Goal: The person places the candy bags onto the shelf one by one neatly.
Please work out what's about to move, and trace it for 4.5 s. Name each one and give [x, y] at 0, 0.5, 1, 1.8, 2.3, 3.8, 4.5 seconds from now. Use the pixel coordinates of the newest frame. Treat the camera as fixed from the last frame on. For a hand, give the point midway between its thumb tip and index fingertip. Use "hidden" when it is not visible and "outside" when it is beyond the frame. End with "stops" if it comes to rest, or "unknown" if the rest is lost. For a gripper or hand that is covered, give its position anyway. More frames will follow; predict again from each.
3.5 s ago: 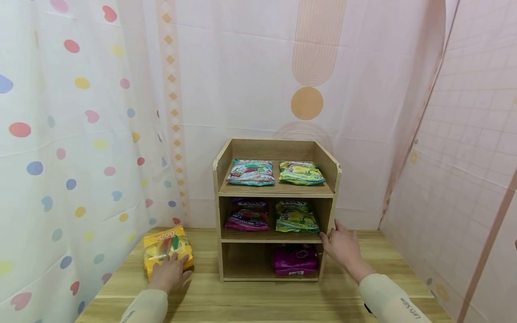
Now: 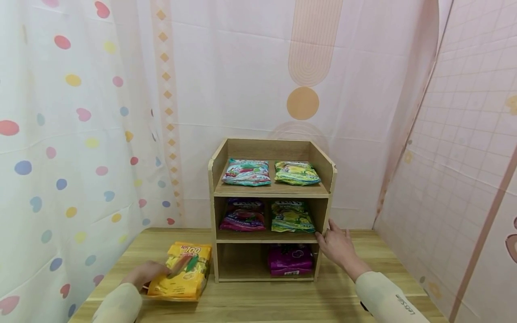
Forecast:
yellow candy bag: [183, 270] [182, 268] [184, 270] [188, 272] [216, 287] [240, 270] [242, 270]

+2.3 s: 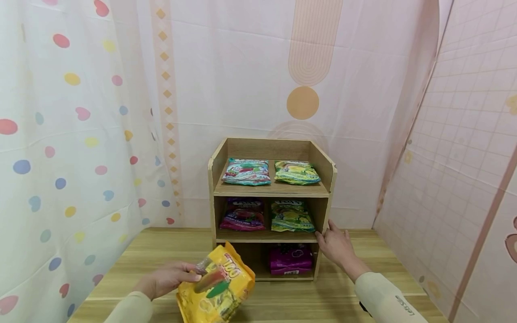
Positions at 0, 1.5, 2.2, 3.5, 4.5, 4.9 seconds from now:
yellow candy bag: [216, 287] [240, 270] [242, 270] [243, 261] stops
left hand: [193, 275] [209, 264] [232, 291] [230, 275] [236, 293] [236, 291]

